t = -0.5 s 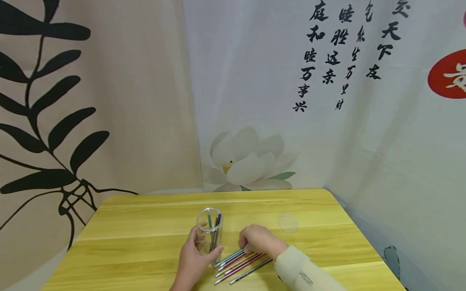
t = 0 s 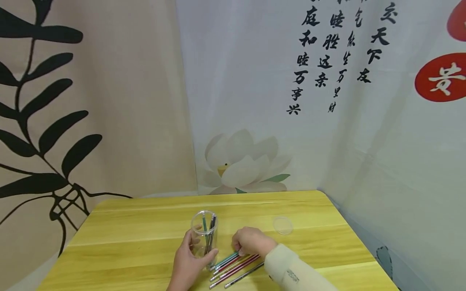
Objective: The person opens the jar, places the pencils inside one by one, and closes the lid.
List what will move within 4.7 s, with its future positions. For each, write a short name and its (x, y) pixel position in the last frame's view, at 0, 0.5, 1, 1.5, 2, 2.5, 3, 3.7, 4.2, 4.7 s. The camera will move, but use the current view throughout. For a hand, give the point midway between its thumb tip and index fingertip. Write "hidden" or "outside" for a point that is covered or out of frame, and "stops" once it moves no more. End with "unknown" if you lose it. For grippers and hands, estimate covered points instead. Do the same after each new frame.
teal pencil: (232, 257) (232, 256) (238, 246) (272, 209) (254, 210) (252, 218) (251, 220) (256, 178) (220, 202) (241, 185)
right hand: (235, 252) (235, 252) (244, 240) (264, 212) (251, 206) (245, 209) (247, 207) (269, 171) (229, 193) (256, 175)

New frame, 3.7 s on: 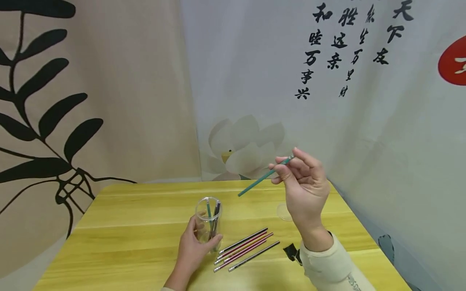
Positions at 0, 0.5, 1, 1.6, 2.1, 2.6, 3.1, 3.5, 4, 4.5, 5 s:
teal pencil: (266, 176) (229, 201) (250, 182) (244, 187) (232, 196) (230, 198) (215, 216) (210, 221) stops
right hand: (276, 161) (234, 183) (262, 166) (254, 169) (240, 178) (234, 182) (211, 200) (206, 204) (211, 206) (204, 209) (200, 210)

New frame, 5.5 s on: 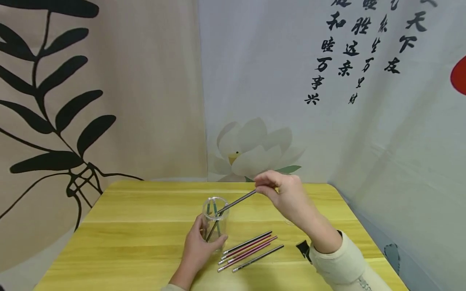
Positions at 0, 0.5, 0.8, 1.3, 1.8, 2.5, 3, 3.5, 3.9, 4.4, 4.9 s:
dark blue pencil: (238, 200) (241, 206) (237, 208) (235, 178) (217, 221) (214, 226) stops
right hand: (249, 187) (258, 220) (250, 226) (220, 201) (217, 202) (261, 232) (260, 244) (257, 245) (253, 240) stops

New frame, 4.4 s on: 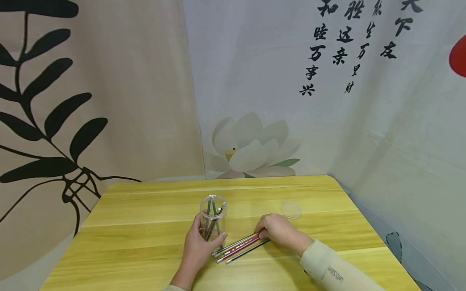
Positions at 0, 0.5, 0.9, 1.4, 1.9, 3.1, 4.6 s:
black pencil: (237, 243) (240, 245) (240, 246) (240, 245) (245, 243) (283, 228) (251, 181)
right hand: (253, 234) (255, 236) (260, 240) (258, 241) (261, 234) (269, 205) (262, 182)

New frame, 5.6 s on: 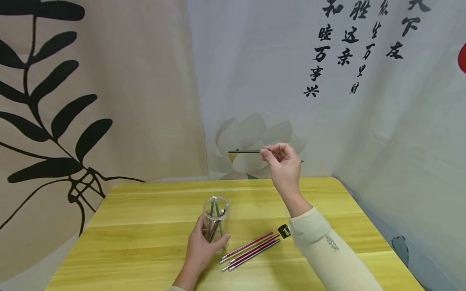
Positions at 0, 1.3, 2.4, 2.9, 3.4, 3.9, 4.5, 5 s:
black pencil: (254, 151) (220, 222) (220, 222) (220, 222) hidden hidden hidden hidden
yellow pencil: (246, 249) hidden (251, 229) (263, 186) (221, 213) (218, 227) stops

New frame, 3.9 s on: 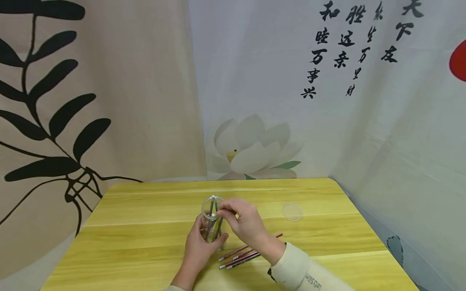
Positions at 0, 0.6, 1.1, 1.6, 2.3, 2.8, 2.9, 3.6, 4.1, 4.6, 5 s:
red pencil: (239, 250) (239, 250) (239, 250) (239, 250) (239, 250) (242, 247) (242, 247) (243, 246) (240, 247) (246, 229) (266, 200)
right hand: (214, 211) (212, 216) (212, 215) (212, 215) (259, 213) (255, 219) (255, 219) (259, 234) (259, 238) (260, 218) (277, 181)

